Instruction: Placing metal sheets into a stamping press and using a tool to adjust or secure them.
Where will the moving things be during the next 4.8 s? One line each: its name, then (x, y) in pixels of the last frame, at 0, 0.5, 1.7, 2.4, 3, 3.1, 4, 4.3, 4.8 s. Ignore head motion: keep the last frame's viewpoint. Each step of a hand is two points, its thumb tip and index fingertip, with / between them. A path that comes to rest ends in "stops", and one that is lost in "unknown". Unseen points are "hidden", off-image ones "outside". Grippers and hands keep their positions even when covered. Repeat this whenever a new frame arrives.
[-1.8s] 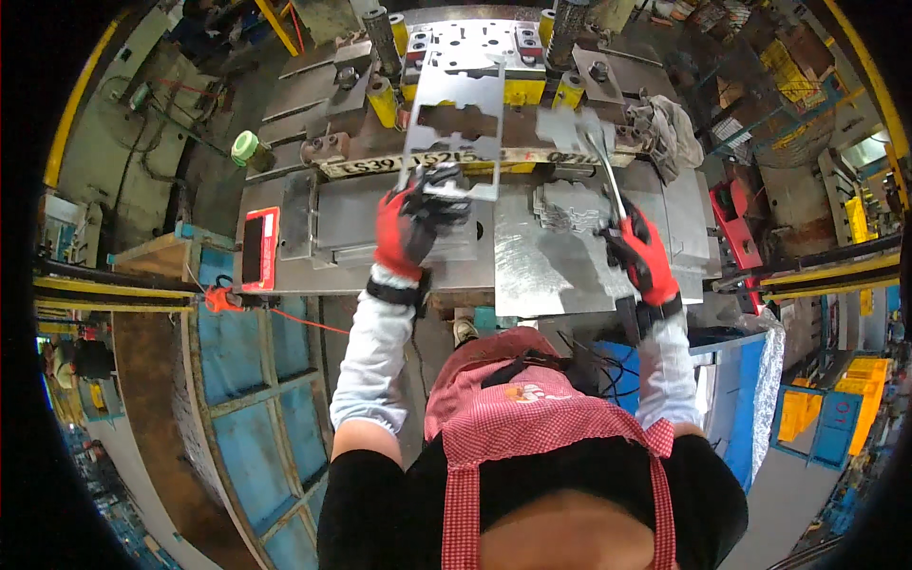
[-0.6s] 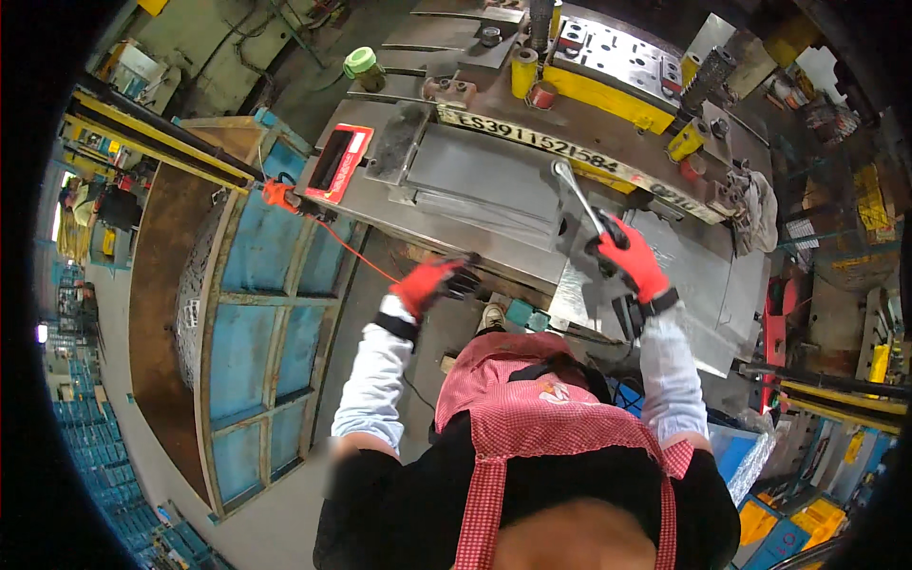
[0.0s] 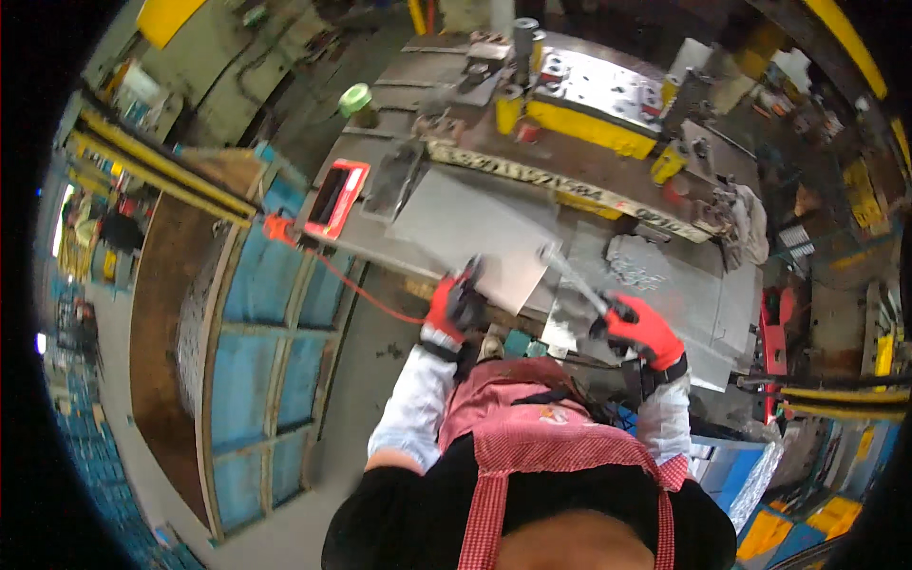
long-handled metal pickup tool: (581, 285) (651, 252) (690, 319) (693, 322) (694, 326) (692, 324) (694, 323) (661, 147) (688, 239)
rectangular metal sheet: (475, 235) (614, 134) (596, 123) (595, 120) (596, 128) (582, 139) (604, 124) (593, 120) (595, 132)
left hand: (468, 276)/(484, 270) (574, 135)/(582, 138) (569, 145)/(583, 145) (568, 147)/(577, 136) (567, 148)/(578, 144) (566, 152)/(575, 144) (570, 144)/(582, 137) (569, 149)/(583, 151) (563, 153)/(578, 155)
right hand: (609, 329)/(602, 302) (656, 317)/(650, 281) (674, 336)/(674, 328) (675, 344)/(675, 340) (676, 342)/(676, 339) (675, 343)/(676, 339) (676, 342)/(678, 330) (659, 196)/(660, 175) (672, 273)/(680, 242)

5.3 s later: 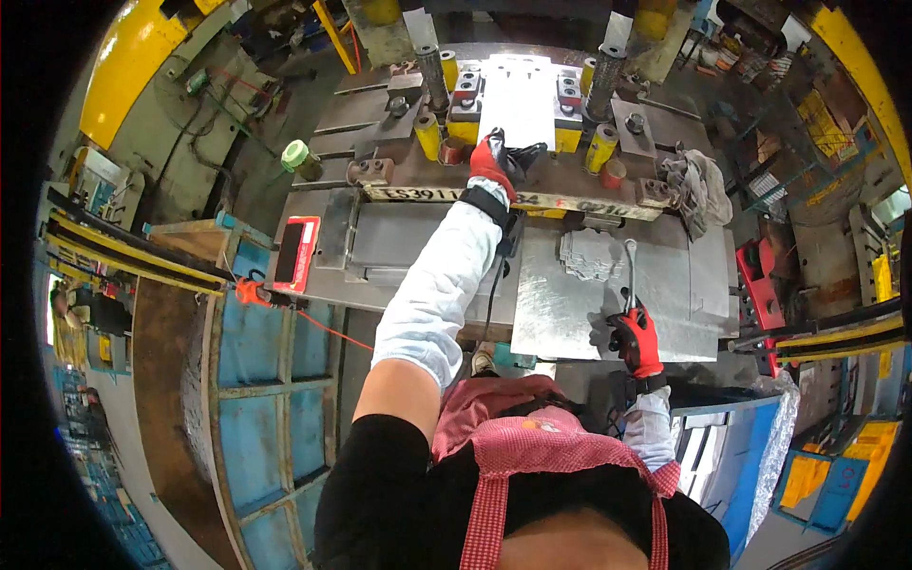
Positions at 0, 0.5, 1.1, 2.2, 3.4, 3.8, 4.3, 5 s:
long-handled metal pickup tool: (631, 279) (662, 297) (661, 298) (660, 298) (560, 101) (640, 269) (656, 264) (579, 145)
rectangular metal sheet: (517, 104) (523, 104) (523, 104) (523, 104) (523, 104) (527, 106) (507, 178) (541, 146)
small stamped metal plate: hidden hidden hidden hidden hidden (612, 219) (598, 255) (598, 255)
left hand: (498, 128)/(512, 124) (453, 301)/(439, 280) (446, 313)/(438, 293) (444, 309)/(438, 290) (529, 169)/(543, 163) (528, 142)/(538, 142) (436, 154)/(445, 144) (481, 165)/(512, 173)
right hand: (623, 315)/(627, 294) (648, 322)/(648, 317) (648, 321)/(648, 315) (645, 319)/(647, 312) (582, 132)/(572, 131) (637, 308)/(640, 278) (643, 317)/(659, 274) (599, 186)/(591, 166)

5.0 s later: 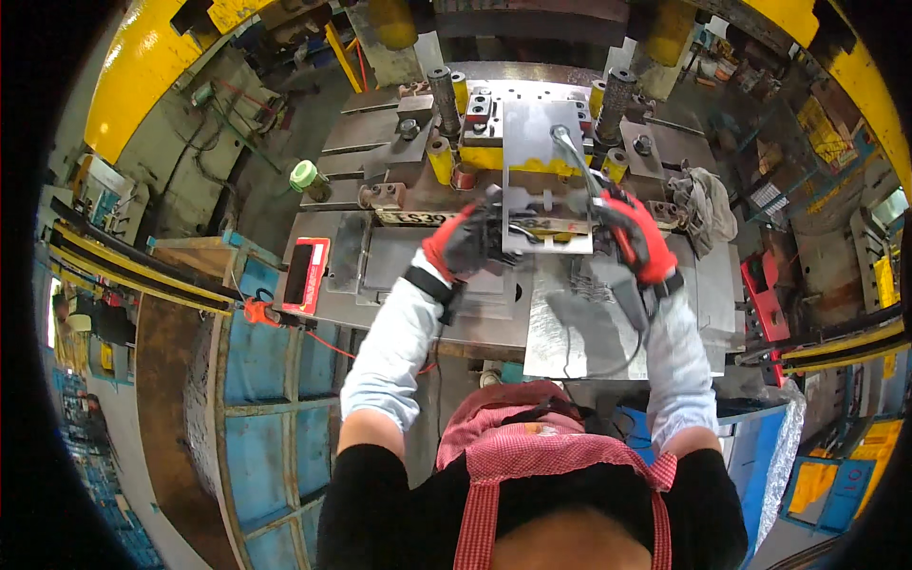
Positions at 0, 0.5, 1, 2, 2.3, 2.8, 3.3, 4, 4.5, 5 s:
long-handled metal pickup tool: (584, 171) (597, 163) (657, 311) (658, 309) (657, 309) (655, 307) (663, 295) (603, 179) (641, 316) (639, 283)
rectangular metal sheet: (546, 174) (531, 151) (534, 149) (529, 147) (530, 143) (529, 136) (535, 151) (516, 190) (435, 335) (176, 423)
small stamped metal plate: hidden hidden hidden hidden hidden hidden hidden (561, 129) (602, 277) (602, 277)
left hand: (486, 194)/(517, 201) (502, 192)/(527, 192) (496, 188)/(513, 188) (493, 185)/(504, 182) (489, 186)/(503, 183) (489, 186)/(501, 181) (489, 190)/(513, 191) (478, 257)/(485, 241) (400, 420)/(398, 409) (228, 378)/(236, 361)
right hand: (604, 213)/(596, 192) (601, 201)/(599, 179) (653, 332)/(649, 319) (650, 332)/(649, 325) (653, 332)/(648, 324) (650, 331)/(648, 321) (647, 332)/(656, 307) (614, 231)/(605, 208) (644, 322)/(641, 317) (630, 313)/(626, 304)

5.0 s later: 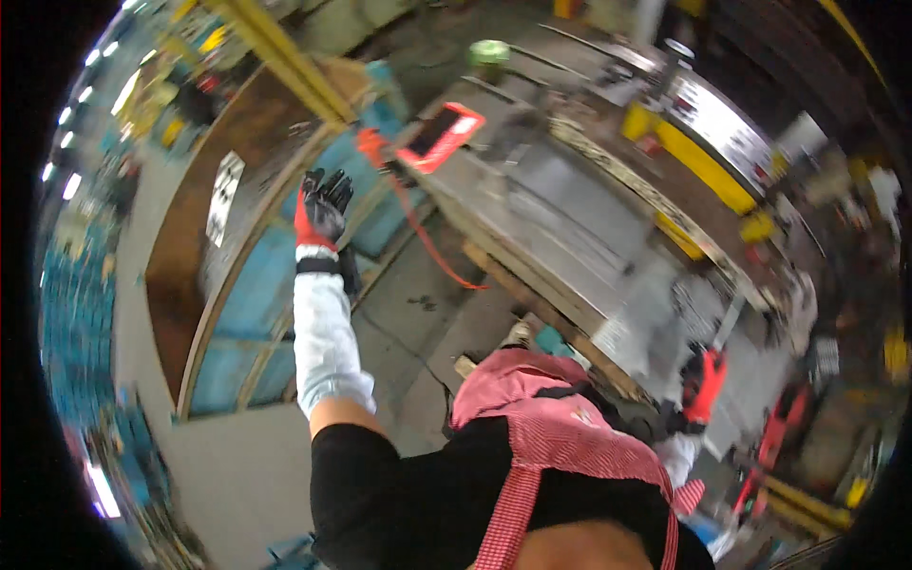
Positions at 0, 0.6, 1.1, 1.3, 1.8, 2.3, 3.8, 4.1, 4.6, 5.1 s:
long-handled metal pickup tool: (724, 331) (661, 253) (655, 335) (700, 313) (710, 259) (731, 290) (722, 361) stops
rectangular metal sheet: (581, 204) (581, 193) (601, 200) (702, 178) (724, 169) (709, 162) (712, 161) (711, 160) (710, 176) (717, 167)
left hand: (310, 183)/(327, 173) (565, 253)/(585, 256) (578, 254)/(581, 248) (670, 185)/(673, 192) (682, 158)/(694, 162) (677, 177)/(689, 195) (676, 168)/(688, 172) stops
right hand: (703, 351)/(702, 341) (660, 294)/(662, 291) (662, 388)/(662, 350) (684, 367)/(689, 333) (700, 306)/(700, 282) (721, 325)/(723, 304) (704, 373)/(707, 363) stops

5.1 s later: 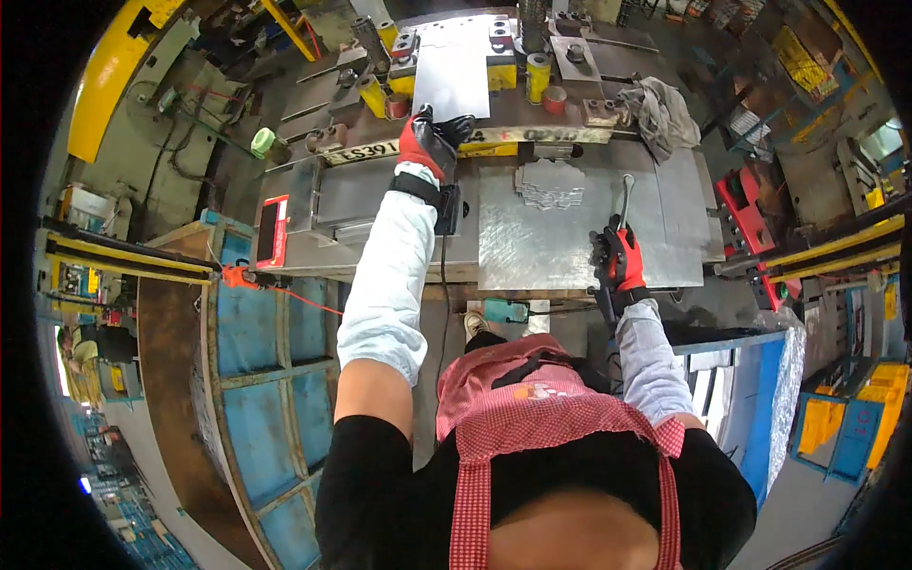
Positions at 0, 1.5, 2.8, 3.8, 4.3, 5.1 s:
long-handled metal pickup tool: (624, 209) (591, 205) (628, 220) (626, 221) (631, 222) (514, 54)
rectangular metal sheet: (452, 74) (445, 54) stops
left hand: (427, 106)/(443, 99) (430, 79)/(453, 73) (417, 271)/(411, 252) (416, 270)/(409, 251) (416, 271)/(410, 252) (417, 233)/(413, 223)
right hand: (607, 234)/(608, 224) (590, 240)/(592, 219) (615, 249)/(616, 243) (615, 248)/(616, 245) (617, 253)/(617, 244) (509, 89)/(498, 74)

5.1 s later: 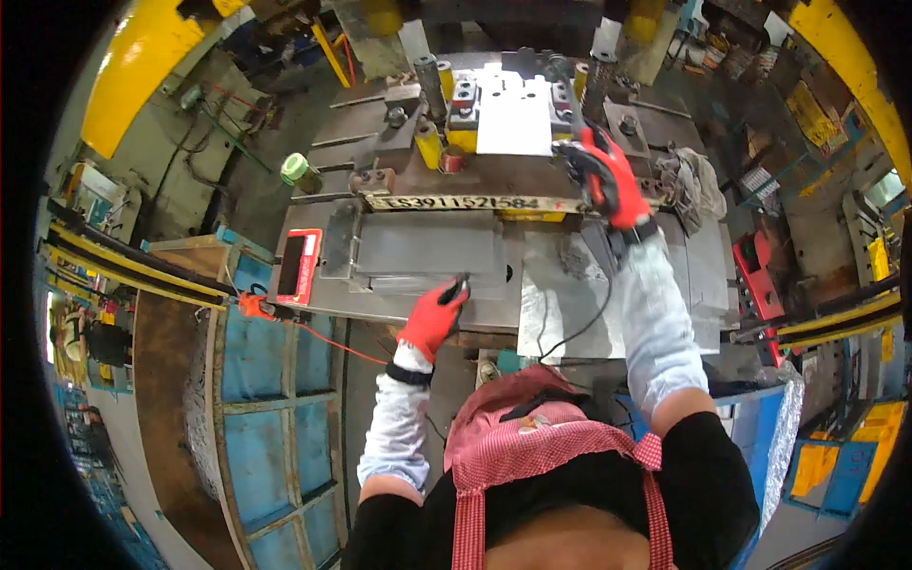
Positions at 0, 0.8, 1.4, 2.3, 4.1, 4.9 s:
long-handled metal pickup tool: (587, 128) (654, 277) (588, 266) (629, 212) (664, 291) (662, 290)
rectangular metal sheet: (514, 114) (506, 152) (538, 264) (508, 135) (505, 166) (510, 135)
left hand: (461, 294)/(455, 281) (453, 180)/(449, 168) (469, 177)/(486, 170) (486, 172)/(513, 172) (474, 168)/(506, 168) (485, 165)/(503, 166)
right hand: (578, 164)/(569, 147) (633, 320)/(647, 283) (609, 313)/(601, 268) (625, 245)/(628, 221) (649, 311)/(647, 316) (653, 312)/(655, 301)

